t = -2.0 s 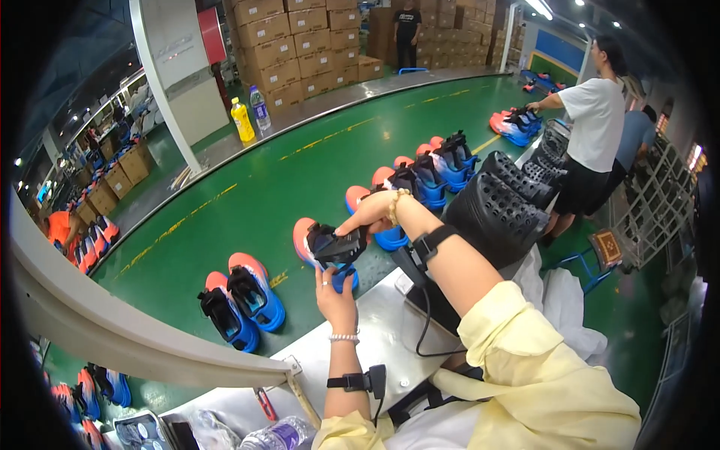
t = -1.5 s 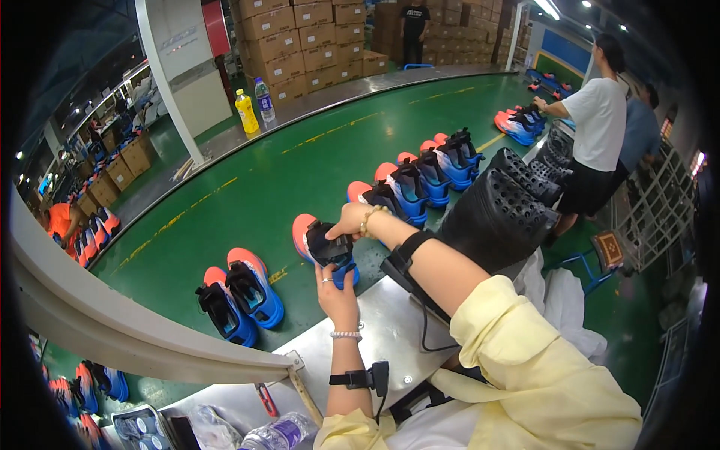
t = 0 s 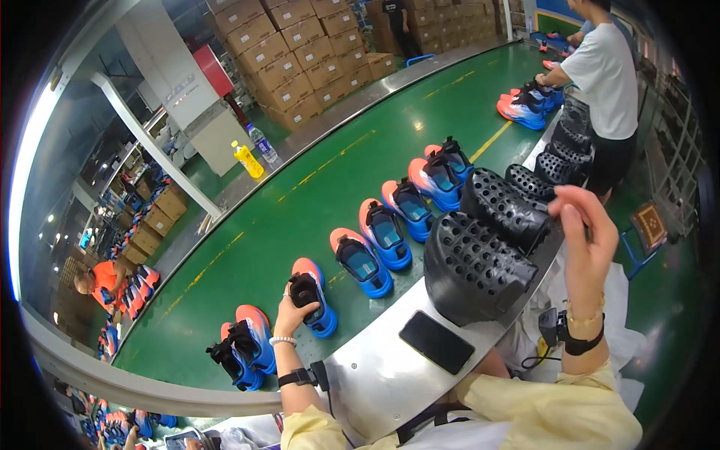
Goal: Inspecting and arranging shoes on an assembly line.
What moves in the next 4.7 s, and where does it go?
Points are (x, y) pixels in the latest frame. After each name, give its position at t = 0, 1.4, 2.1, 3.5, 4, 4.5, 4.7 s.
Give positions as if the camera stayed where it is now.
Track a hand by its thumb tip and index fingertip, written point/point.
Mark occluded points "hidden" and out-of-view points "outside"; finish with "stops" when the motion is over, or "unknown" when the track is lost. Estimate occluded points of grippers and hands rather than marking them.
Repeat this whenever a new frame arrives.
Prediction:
coral and blue sneaker: (313, 298) (309, 300) (245, 349) stops
coral and blue sneaker: (361, 263) (361, 263) (333, 283) (331, 282) (327, 285) (299, 283) (282, 290)
black perforated shoe insert: (506, 206) (508, 181) (327, 290) (336, 275) hidden hidden hidden
left hand: (316, 305)/(296, 279) (312, 308)/(292, 292) (362, 298)/(347, 288) (360, 314)/(347, 307) (358, 314)/(346, 308) (332, 318)/(318, 307) (302, 324)/(282, 318)
right hand: (562, 210)/(556, 194) (521, 200)/(541, 185) (340, 310)/(365, 284) (338, 290)/(342, 287) (321, 296)/(335, 289) (300, 317)/(308, 310) (304, 369)/(318, 355)

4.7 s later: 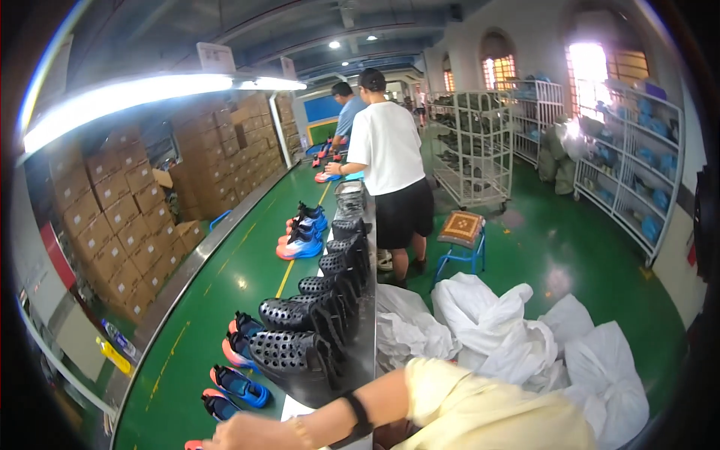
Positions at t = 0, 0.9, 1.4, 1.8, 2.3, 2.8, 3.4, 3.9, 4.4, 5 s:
coral and blue sneaker: (197, 445) outside stops
coral and blue sneaker: (223, 407) (235, 435) (231, 448) outside outside outside outside outside outside outside
coral and blue sneaker: (240, 386) (240, 386) (240, 386) (240, 386) (240, 386) (240, 386) (240, 386) (240, 386) (242, 424) outside
black perforated shoe insert: (287, 350) (279, 351) (231, 364) (248, 444) (226, 439) hidden hidden hidden hidden hidden
black perforated shoe insert: hidden hidden hidden hidden hidden (281, 318) (282, 316) (287, 313) (260, 300) outside
left hand: outside (257, 439)/(223, 436) outside outside outside outside outside (214, 436)/(199, 435) (265, 431)/(252, 435) outside
right hand: outside/(232, 449) (290, 360)/(314, 335) (238, 393)/(274, 358) (232, 449)/(244, 430) (230, 448)/(234, 445) outside (294, 322)/(299, 303) (292, 324)/(317, 310) (291, 321)/(292, 287) outside/(233, 443)

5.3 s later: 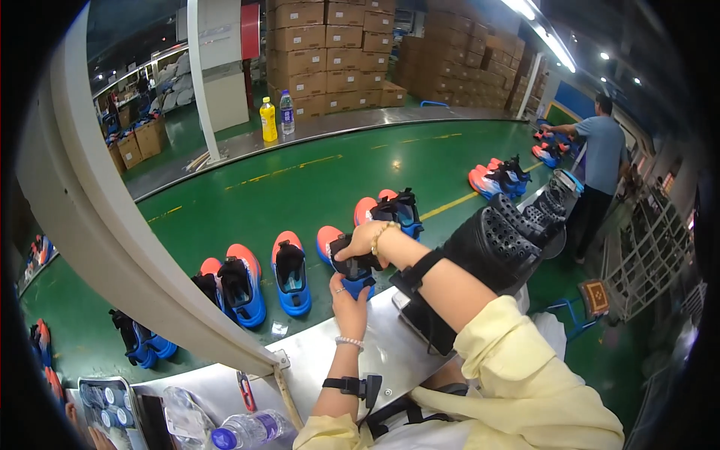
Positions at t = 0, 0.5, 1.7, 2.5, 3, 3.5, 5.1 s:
coral and blue sneaker: (343, 261) (340, 256) (336, 254) (315, 258) stops
coral and blue sneaker: (372, 215) (372, 215) (372, 215) (372, 215) (366, 235) (356, 255) (334, 254)
black perforated shoe insert: (509, 234) (509, 234) (509, 234) (509, 234) (506, 234) (524, 205) hidden
left hand: (367, 289)/(343, 275) (370, 284)/(354, 274) (370, 286)/(356, 278) (315, 284)/(308, 267) (373, 266)/(363, 251) (377, 280)/(358, 258) (350, 277)/(343, 259)
right hand: (338, 262)/(364, 254) (348, 257)/(353, 247) (338, 258)/(350, 255) (436, 267)/(444, 243) (519, 254)/(536, 251) (537, 227)/(554, 233) (547, 218)/(546, 206)

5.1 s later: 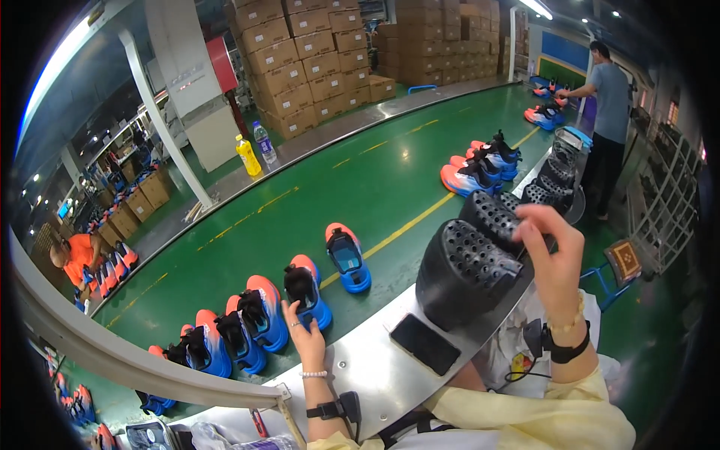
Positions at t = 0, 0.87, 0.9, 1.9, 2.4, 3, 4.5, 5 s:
coral and blue sneaker: (307, 292) (288, 303) stops
coral and blue sneaker: (348, 258) (348, 274) (348, 275) (321, 289) (318, 281) (312, 284) hidden hidden
coral and blue sneaker: (469, 181) (469, 181) (469, 181) (469, 181) (469, 181) (469, 181) (445, 207) (390, 241)
coral and blue sneaker: (477, 170) (477, 170) (477, 170) (477, 170) (477, 170) (477, 170) (462, 186) (414, 219)
black perforated shoe insert: (495, 217) (507, 216) (507, 215) (329, 283) (329, 273) hidden hidden hidden
left hand: (312, 322)/(300, 306) (367, 299)/(350, 289) (366, 301)/(350, 290) (351, 311)/(339, 300) (349, 311)/(336, 302) (347, 312)/(335, 303) (458, 188)/(465, 181) (404, 213)/(399, 215)
right hand: (509, 241)/(510, 220) (518, 235)/(529, 221) (518, 233)/(529, 221) (322, 288)/(343, 276) (331, 289)/(337, 280) (318, 286)/(333, 281) (481, 316)/(484, 322) (488, 315)/(486, 320)

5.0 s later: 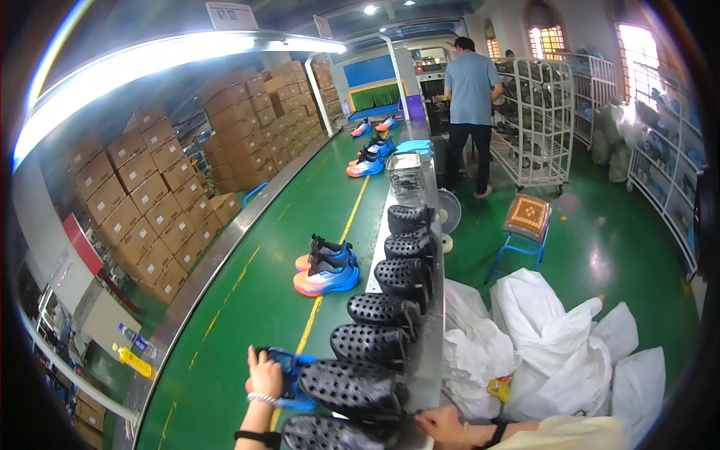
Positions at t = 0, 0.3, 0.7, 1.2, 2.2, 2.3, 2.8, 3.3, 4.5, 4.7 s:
coral and blue sneaker: (287, 394) outside outside outside outside outside outside outside outside outside
coral and blue sneaker: (290, 367) (269, 433) outside outside outside outside outside outside outside outside
black perforated shoe insert: (338, 434) (338, 434) (333, 432) outside hidden hidden hidden hidden hidden hidden
left hand: (277, 368)/(275, 371) (258, 441)/(256, 441) outside outside outside outside outside outside outside outside
right hand: (419, 417)/(421, 420) (433, 408)/(426, 398) outside/(383, 439) outside outside outside outside outside (367, 392)/(390, 363) (364, 395)/(389, 356)

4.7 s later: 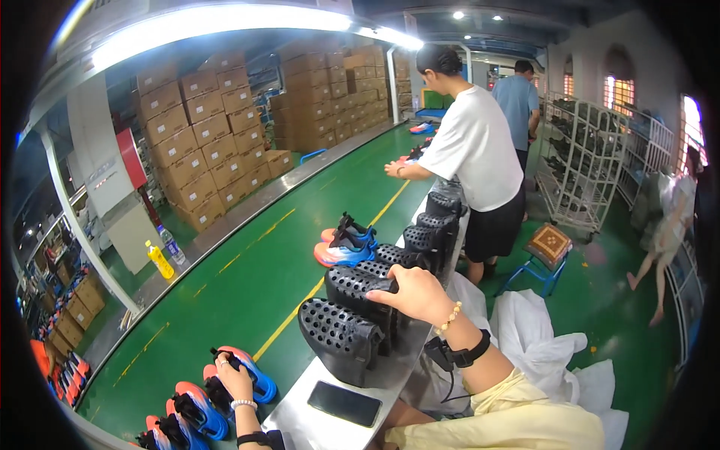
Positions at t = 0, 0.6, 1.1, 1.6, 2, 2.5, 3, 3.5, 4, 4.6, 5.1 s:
coral and blue sneaker: (250, 373) (238, 381) (228, 380) (218, 390) (219, 389) (209, 379) hidden hidden hidden hidden hidden
pair of coral and blue sneakers: (345, 245) (345, 245) (345, 245) (345, 245) (345, 245) (345, 245) (345, 245) (345, 245) (345, 245) (323, 265) (260, 328)
black perforated shoe insert: (360, 283) (306, 278) (240, 380) (234, 379) (233, 373) hidden hidden hidden hidden hidden hidden
left hand: (238, 367)/(229, 355) (264, 396)/(244, 387) (264, 398)/(248, 392) (259, 401)/(245, 396) (260, 402)/(245, 397) (259, 397)/(246, 391) (240, 400)/(224, 391) (219, 388)/(201, 382) (302, 271)/(300, 257) (352, 267)/(345, 263) (273, 349)/(268, 343)
right hand: (371, 294)/(397, 279) (326, 311)/(343, 273) (237, 389)/(254, 381) (225, 391)/(241, 376) (236, 384)/(239, 382) (227, 376)/(231, 374) (206, 386)/(209, 384) (342, 437)/(338, 433) (400, 364)/(391, 361) (395, 344)/(394, 339) (413, 340)/(407, 340)

